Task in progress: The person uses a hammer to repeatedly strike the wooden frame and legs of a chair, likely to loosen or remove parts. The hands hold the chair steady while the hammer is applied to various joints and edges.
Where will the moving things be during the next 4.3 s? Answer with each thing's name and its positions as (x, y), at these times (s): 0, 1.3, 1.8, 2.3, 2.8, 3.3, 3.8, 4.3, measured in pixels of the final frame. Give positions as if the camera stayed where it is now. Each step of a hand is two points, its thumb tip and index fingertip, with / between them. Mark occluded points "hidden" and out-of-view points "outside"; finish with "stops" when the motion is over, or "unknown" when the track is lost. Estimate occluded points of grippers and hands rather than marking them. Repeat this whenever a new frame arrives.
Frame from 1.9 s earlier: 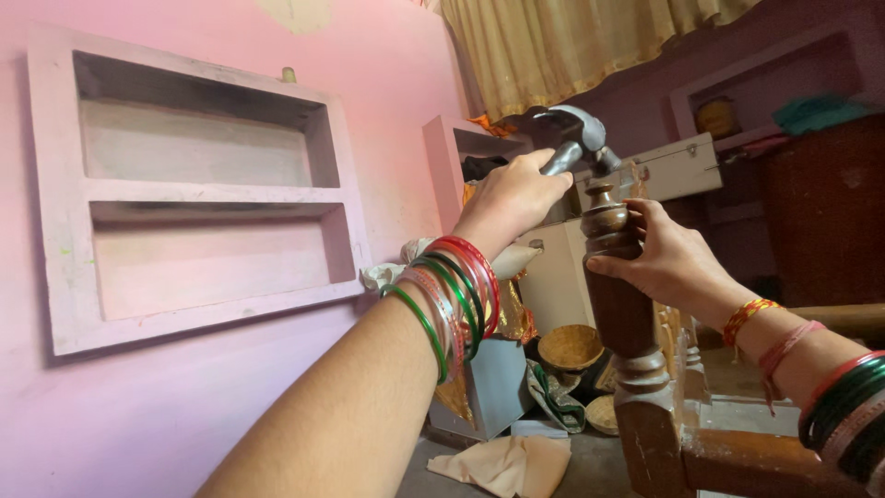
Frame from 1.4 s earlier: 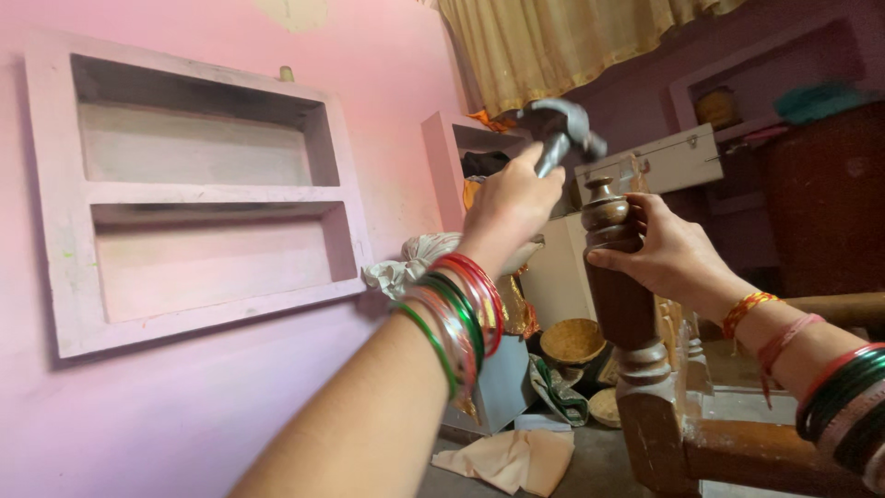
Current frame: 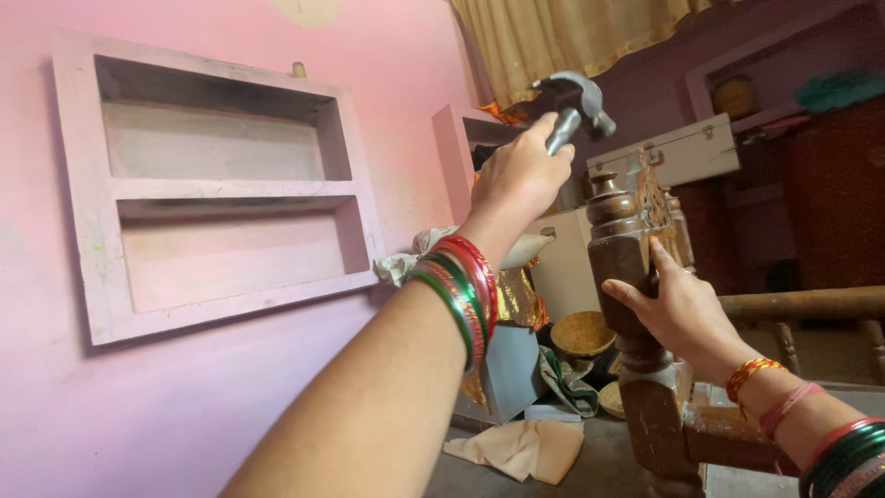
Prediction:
black-handled claw hammer: (566, 126) (580, 152) (556, 135) (572, 152) (571, 131) (574, 147) (576, 147) (587, 146)
left hand: (569, 153)/(552, 116) (579, 173)/(570, 129) (552, 169)/(546, 128) (568, 179)/(563, 141) (576, 163)/(558, 120) (574, 168)/(563, 123) (574, 172)/(567, 131) (583, 173)/(576, 131)

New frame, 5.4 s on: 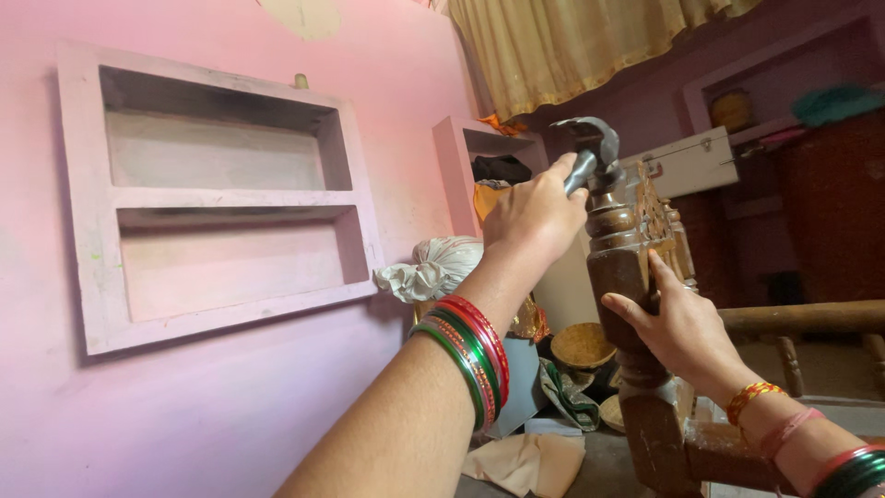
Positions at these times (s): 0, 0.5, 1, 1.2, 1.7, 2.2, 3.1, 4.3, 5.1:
black-handled claw hammer: (584, 165) (583, 163) (568, 144) (580, 168) (580, 161) (568, 145) (569, 172) (584, 166) (576, 148)
left hand: (585, 188)/(572, 144) (582, 192)/(569, 147) (574, 180)/(553, 138) (583, 191)/(569, 150) (578, 188)/(561, 145) (572, 184)/(552, 141) (571, 195)/(554, 148) (588, 186)/(568, 139) (582, 184)/(563, 140)

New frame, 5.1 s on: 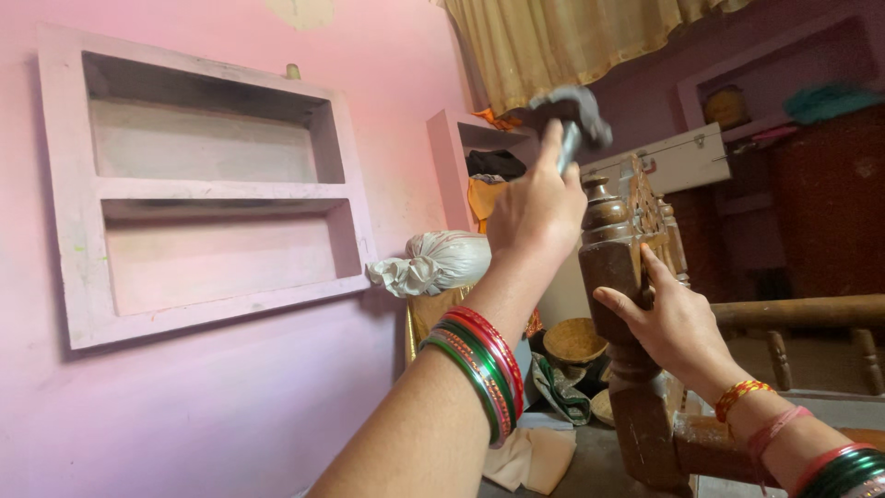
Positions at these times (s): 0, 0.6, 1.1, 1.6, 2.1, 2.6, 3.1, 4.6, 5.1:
black-handled claw hammer: (570, 140) (569, 166) (573, 158) (562, 135) (570, 128) (563, 132) (586, 160) (552, 143) (583, 206)
left hand: (576, 177)/(557, 132) (572, 184)/(555, 138) (573, 183)/(555, 138) (567, 169)/(545, 124) (576, 169)/(555, 123) (573, 174)/(550, 125) (587, 182)/(568, 131) (556, 176)/(533, 130) (582, 243)/(569, 183)
right hand: (598, 295)/(652, 246) (597, 297)/(652, 248) (597, 296)/(652, 247) (596, 296)/(649, 246) (596, 296)/(651, 247) (596, 298)/(651, 247) (597, 298)/(651, 248) (601, 301)/(656, 249) (625, 342)/(662, 286)

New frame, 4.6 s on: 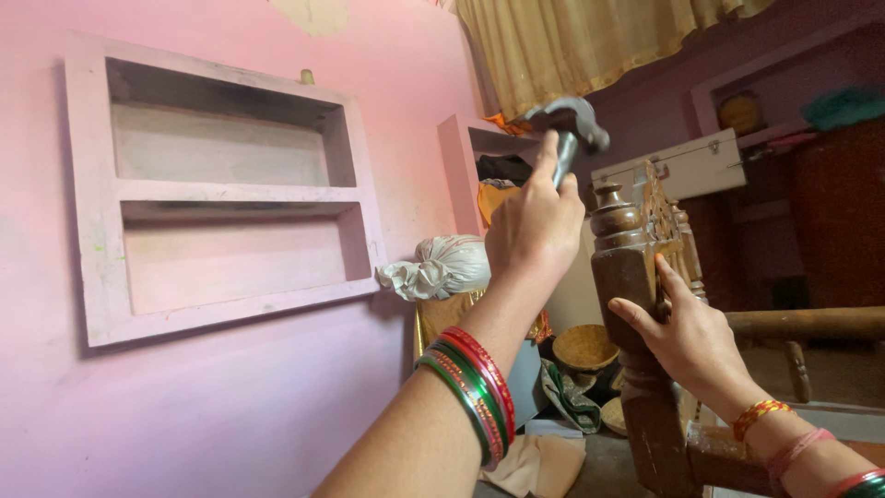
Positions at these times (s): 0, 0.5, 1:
black-handled claw hammer: (566, 149) (596, 212) (627, 261)
left hand: (569, 182)/(547, 136) (595, 249)/(583, 189) (608, 293)/(622, 232)
right hand: (613, 306)/(668, 255) (636, 348)/(674, 292) (751, 270)/(687, 302)

